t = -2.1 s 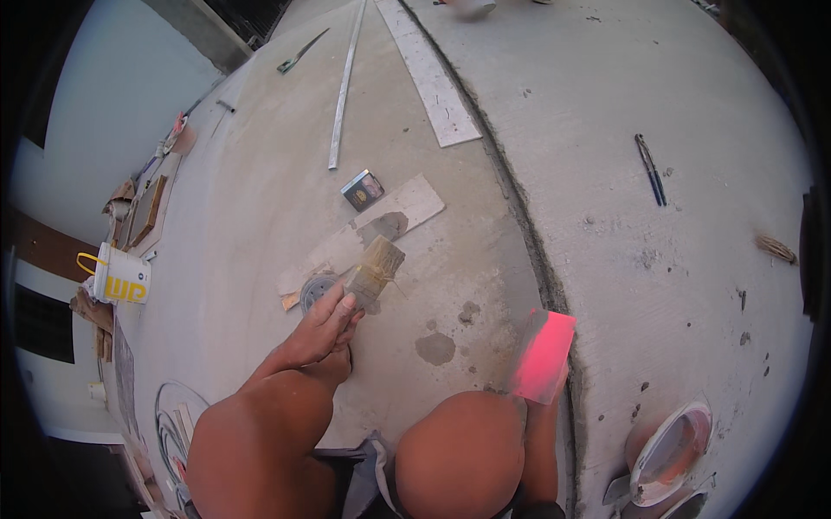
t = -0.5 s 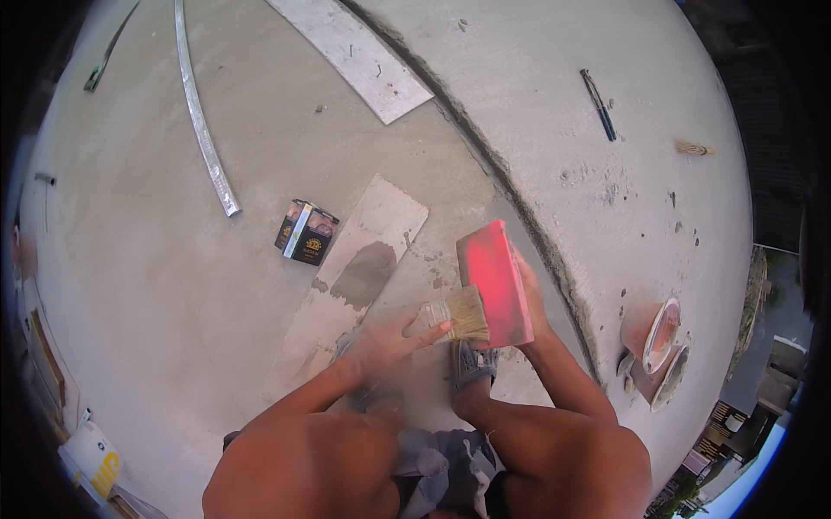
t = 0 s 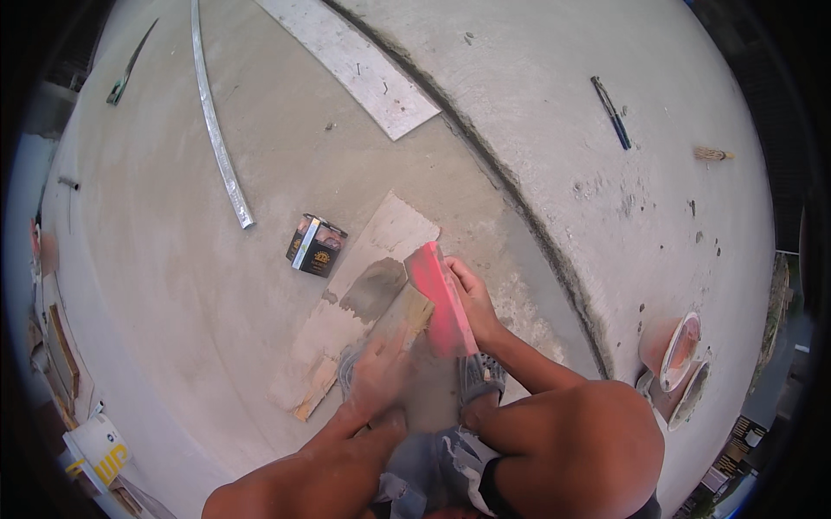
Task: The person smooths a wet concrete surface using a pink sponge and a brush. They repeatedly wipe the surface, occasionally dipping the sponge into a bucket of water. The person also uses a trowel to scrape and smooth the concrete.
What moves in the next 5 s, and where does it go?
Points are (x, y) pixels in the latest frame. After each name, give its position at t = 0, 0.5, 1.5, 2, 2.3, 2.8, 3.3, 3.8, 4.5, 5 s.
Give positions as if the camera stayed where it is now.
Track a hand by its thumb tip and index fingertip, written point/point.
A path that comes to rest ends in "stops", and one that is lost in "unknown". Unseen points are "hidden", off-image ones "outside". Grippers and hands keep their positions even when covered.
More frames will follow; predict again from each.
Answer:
pink sponge float: (441, 300) (430, 342) (418, 251) stops
wide paintbrush: (404, 324) (379, 302) (323, 293) (278, 280) (291, 270) (335, 302) (367, 320) (368, 318) (360, 323) (360, 322)
metal trowel with wooden handle: (644, 385) (644, 385) (644, 385) (632, 386) (633, 396) (629, 424) (539, 276) (509, 264) (517, 254) (510, 229)
left hand: (393, 355)/(394, 321) (377, 338)/(370, 311) (324, 318)/(331, 325) (287, 303)/(295, 314) (308, 305)/(306, 314) (349, 334)/(343, 333) (374, 341)/(378, 350) (375, 343)/(382, 347) (369, 348)/(369, 363) (369, 346)/(375, 358)
right hand: (437, 271)/(421, 266) (428, 310)/(415, 300) (586, 300)/(597, 284) (626, 406)/(635, 398) (636, 406)/(638, 404) (626, 429)/(631, 429) (537, 304)/(524, 311) (504, 279)/(494, 293) (513, 267)/(505, 283) (510, 238)/(501, 256)

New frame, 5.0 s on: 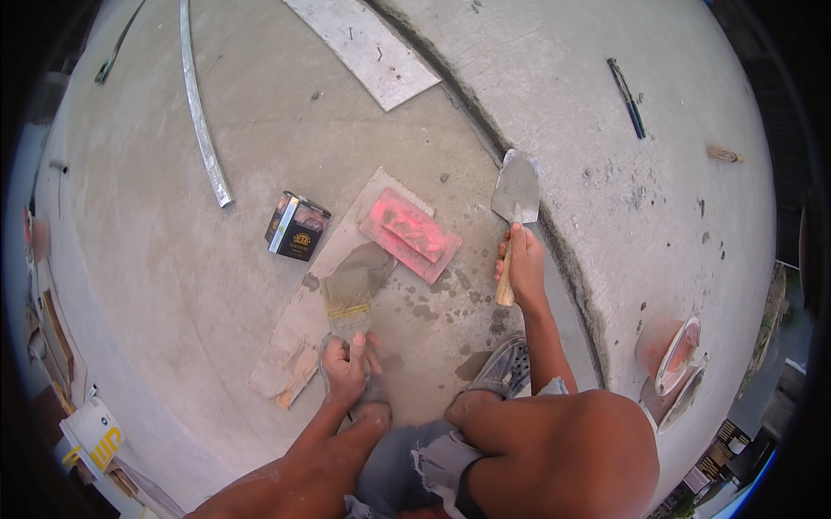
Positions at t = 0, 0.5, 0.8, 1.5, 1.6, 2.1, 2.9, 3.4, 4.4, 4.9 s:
metal trowel with wooden handle: (515, 215) (512, 208) (508, 210) (479, 220) (506, 197) (489, 190) (480, 149) (447, 160) (512, 206) (490, 208)
right hand: (515, 225)/(504, 243) (511, 218)/(502, 238) (506, 219)/(498, 240) (492, 225)/(487, 248) (503, 208)/(495, 230) (494, 197)/(485, 220) (475, 157)/(468, 179) (456, 159)/(453, 183) (505, 218)/(493, 238) (491, 215)/(484, 239)

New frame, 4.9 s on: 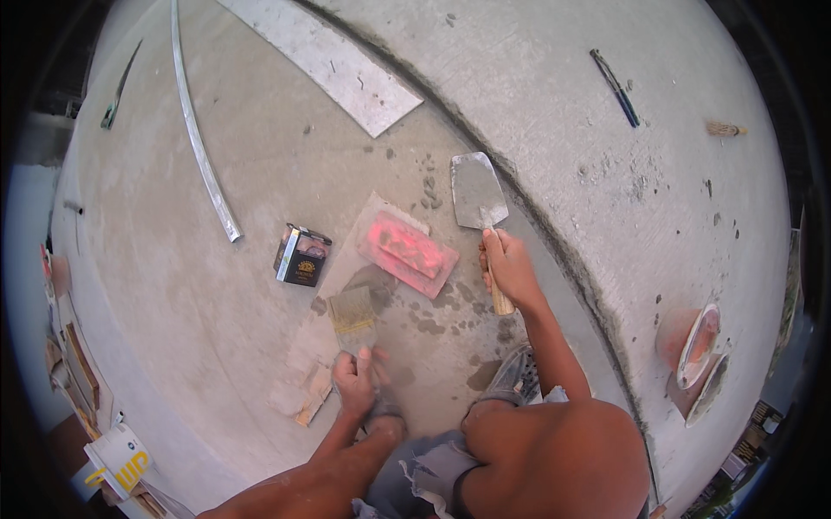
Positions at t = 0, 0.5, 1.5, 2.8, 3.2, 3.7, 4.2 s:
pink sponge float: (409, 254) (409, 254) (409, 254) (397, 351) (390, 353) (373, 316) (375, 331)
wide paintbrush: (353, 320) (356, 319) (357, 321) (353, 312) (316, 318) (282, 328) (280, 326)
metal trowel with wooden handle: (484, 219) (491, 211) (583, 193) (573, 180) stops
left hand: (362, 349)/(368, 351) (363, 347)/(370, 348) (366, 348)/(371, 354) (354, 352)/(342, 318) (331, 357)/(309, 332) (294, 356)/(305, 355) (295, 355)/(306, 357)
right hand: (489, 226)/(485, 250) (487, 226)/(486, 248) (573, 220)/(574, 231) (396, 326)/(382, 299) (394, 346)/(377, 316) (374, 323)/(367, 299) (368, 322)/(361, 304)

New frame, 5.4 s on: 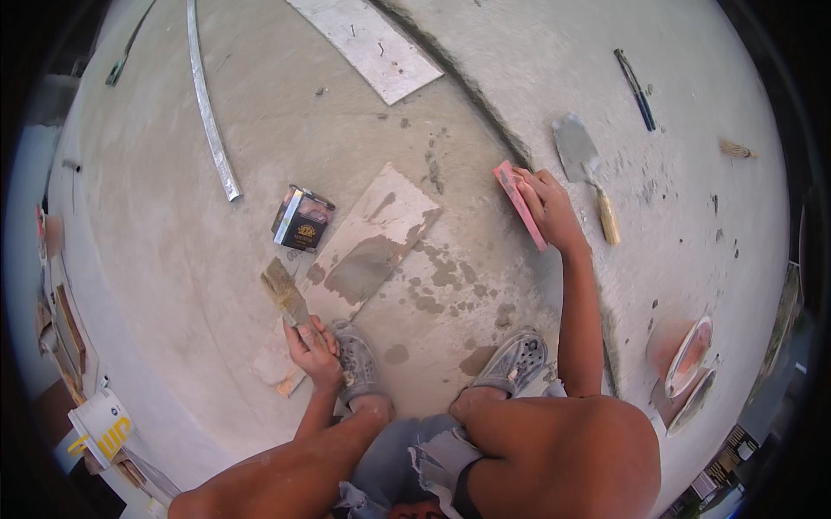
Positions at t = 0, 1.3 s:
pink sponge float: (519, 205) (495, 233)
right hand: (529, 185)/(524, 175) (500, 220)/(498, 198)

